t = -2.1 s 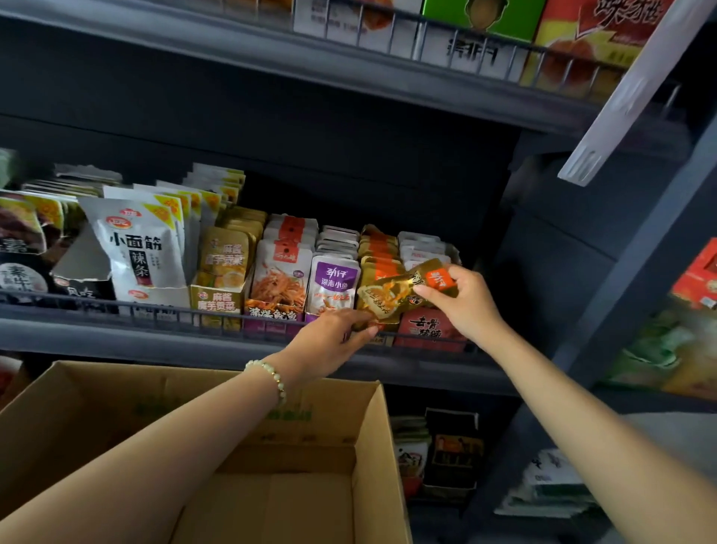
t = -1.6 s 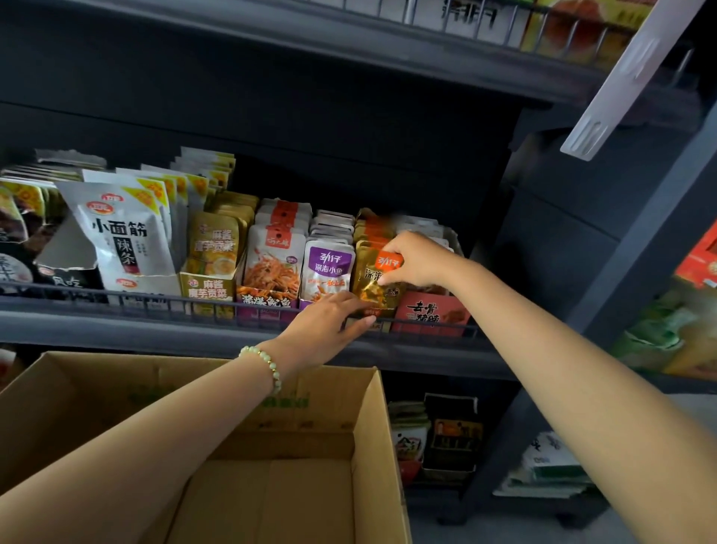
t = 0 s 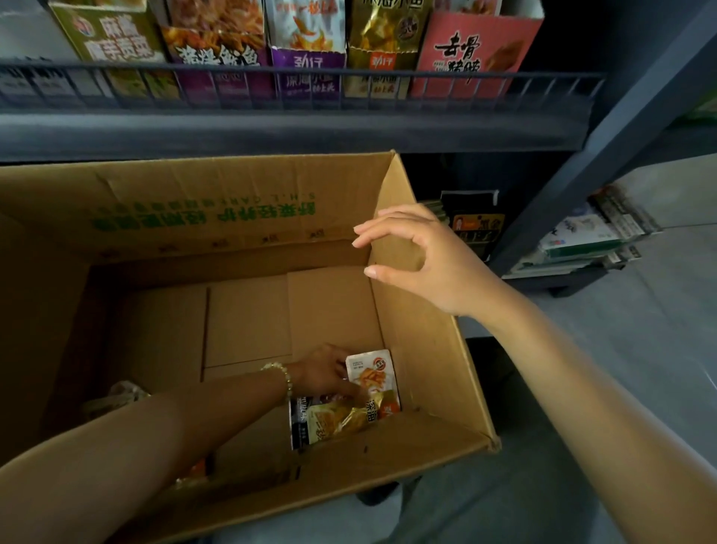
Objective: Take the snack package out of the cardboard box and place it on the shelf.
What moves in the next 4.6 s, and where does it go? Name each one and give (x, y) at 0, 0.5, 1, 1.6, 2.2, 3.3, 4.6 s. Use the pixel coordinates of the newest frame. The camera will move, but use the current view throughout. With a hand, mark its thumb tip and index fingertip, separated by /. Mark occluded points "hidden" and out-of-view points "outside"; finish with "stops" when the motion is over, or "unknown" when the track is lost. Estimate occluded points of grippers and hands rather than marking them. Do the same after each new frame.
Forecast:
gold fish snack packet: (345, 416) (341, 386) (236, 262) (206, 215) (280, 153) outside outside
purple and white snack packet: (370, 379) (358, 348) (232, 200) (169, 153) (254, 206) (294, 77) outside
black vegetarian steak packet: (300, 423) (299, 402) (212, 323) (195, 262) (234, 263) (283, 133) (258, 75)
left hand: (361, 394)/(361, 379) (344, 369)/(349, 348) (223, 238)/(226, 225) (133, 169)/(178, 168) (197, 186)/(220, 191) (290, 53)/(284, 65) outside
right hand: (366, 265)/(355, 241) (366, 266)/(352, 243) (237, 233)/(260, 162) (212, 208)/(226, 182) (278, 133)/(304, 85) outside outside

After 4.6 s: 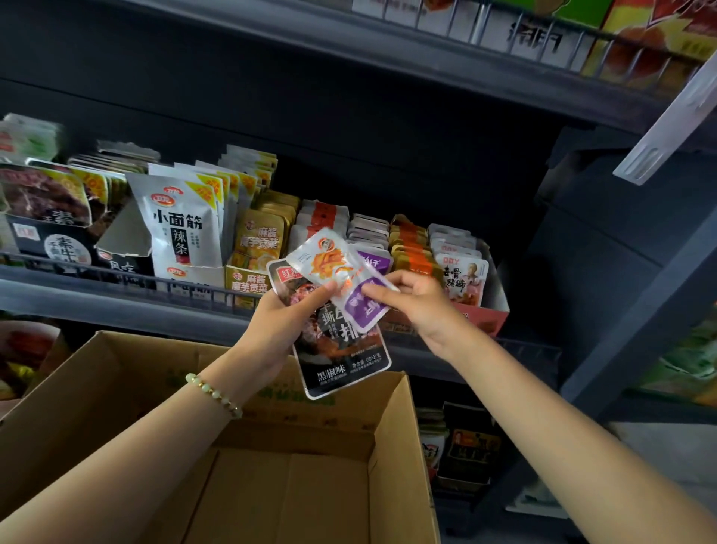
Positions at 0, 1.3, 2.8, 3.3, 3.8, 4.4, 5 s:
purple and white snack packet: (343, 279) (362, 281) stops
black vegetarian steak packet: (329, 331) (279, 315) (43, 201) stops
pair of gold fish snack packets: outside outside outside outside outside outside (208, 481)
left hand: (336, 284)/(331, 281) (274, 266)/(277, 277) outside/(44, 217) (27, 380)/(40, 343) (4, 449)/(37, 413) (23, 443)/(45, 410) (25, 406)/(17, 355)
right hand: (361, 290)/(369, 288) (337, 252)/(336, 236) (60, 195)/(27, 157) (51, 317)/(39, 283) outside/(143, 541) outside (197, 458)/(196, 457)

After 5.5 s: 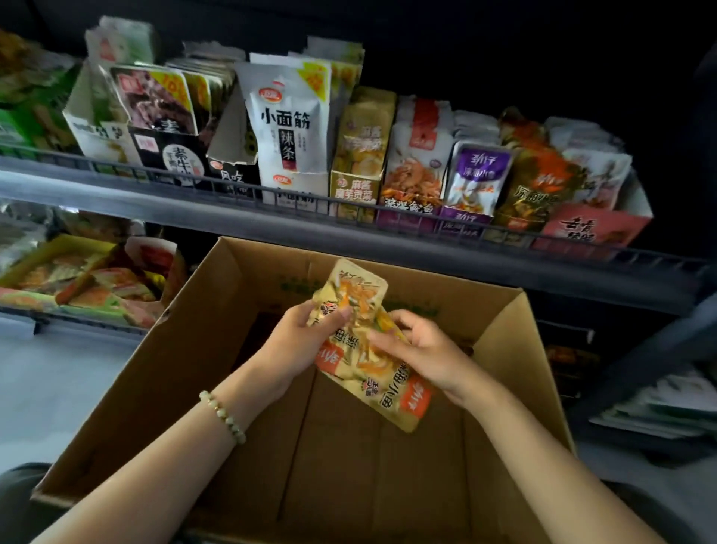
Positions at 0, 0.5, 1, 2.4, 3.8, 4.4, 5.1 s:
pair of gold fish snack packets: (365, 345) (339, 312) (339, 313) (270, 221) (406, 308) (404, 299) (560, 200)
yellow konjac snack packet: hidden hidden (400, 293) (364, 147) stops
left hand: (349, 306)/(353, 311) (310, 288)/(320, 284) (320, 300)/(327, 306) (276, 230)/(277, 221) (392, 315)/(395, 313) (390, 306)/(401, 301) (514, 221)/(514, 217)
right hand: (365, 331)/(365, 320) (390, 314)/(383, 312) (415, 301)/(410, 291) (360, 158)/(375, 131) (436, 261)/(430, 285) (417, 283)/(412, 276) (582, 194)/(579, 167)

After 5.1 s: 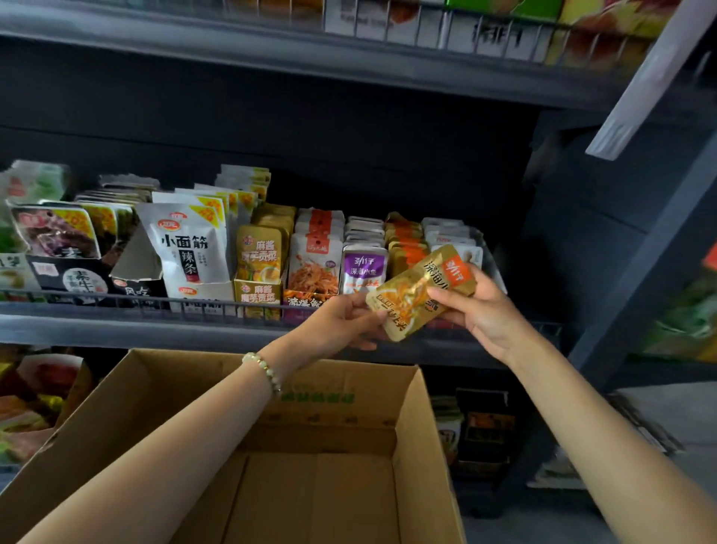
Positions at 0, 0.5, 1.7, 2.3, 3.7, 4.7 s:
pair of gold fish snack packets: (420, 293) (432, 268) (418, 274) (413, 283) (414, 275) (414, 275)
left hand: (386, 315)/(389, 310) (417, 326)/(409, 292) (412, 327)/(406, 292) (413, 326)/(406, 294) (465, 292)/(469, 283) (469, 297)/(469, 285)
right hand: (428, 290)/(433, 265) (432, 272)/(445, 243) (423, 270)/(409, 237) (412, 283)/(408, 264) (455, 283)/(448, 234) (456, 271)/(466, 217)

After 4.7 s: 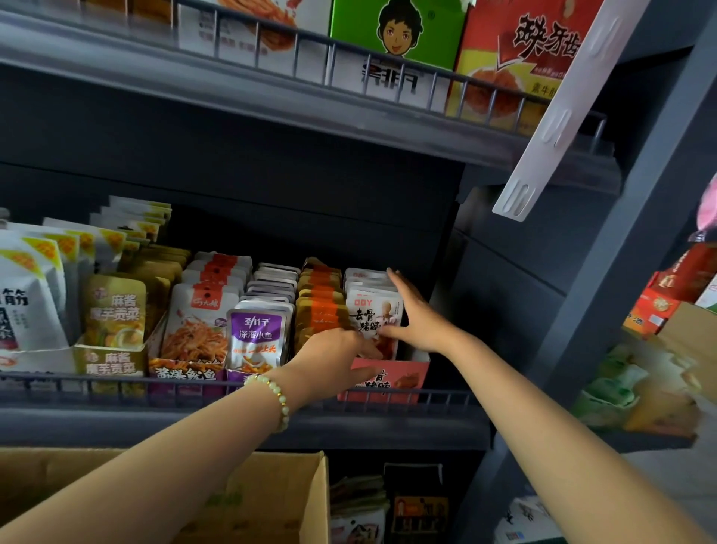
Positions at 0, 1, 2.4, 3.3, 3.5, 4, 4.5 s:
left hand: (383, 365)/(386, 349) (314, 398)/(314, 354) (256, 352)/(259, 294) (244, 390)/(257, 355) (244, 389)/(256, 355) (252, 360)/(232, 289) (215, 360)/(207, 308)
right hand: (375, 331)/(388, 269) (305, 346)/(315, 288) (276, 285)/(298, 286) (254, 356)/(258, 289) (254, 351)/(252, 284) (274, 316)/(284, 296) (246, 338)/(276, 293)

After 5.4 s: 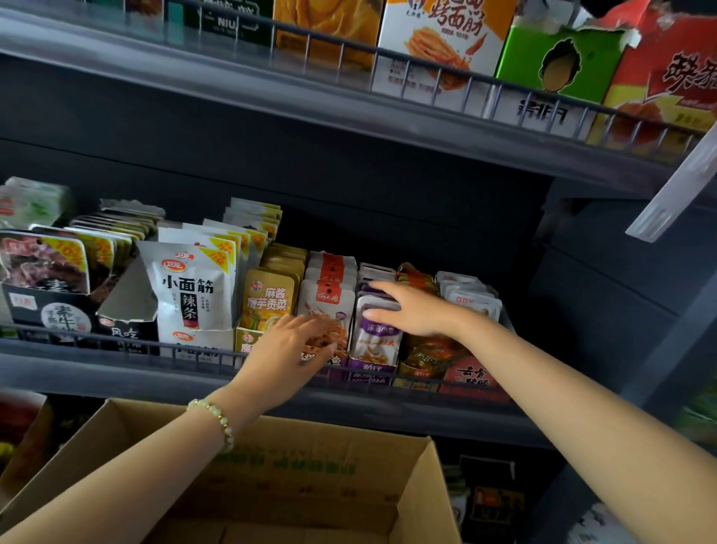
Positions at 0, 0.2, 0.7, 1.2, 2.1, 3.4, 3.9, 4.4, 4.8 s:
left hand: (338, 342)/(335, 311) (317, 341)/(314, 334) (314, 343)/(311, 341) (315, 340)/(312, 338) (261, 342)/(267, 322) (226, 311)/(225, 282) (209, 288)/(176, 236) (202, 268)/(177, 197) (218, 258)/(219, 258)
right hand: (362, 312)/(367, 278) (322, 311)/(329, 269) (314, 331)/(320, 265) (314, 306)/(316, 253) (255, 320)/(267, 257) (253, 271)/(273, 245) (200, 215)/(218, 221) (227, 193)/(245, 214) (225, 205)/(236, 229)

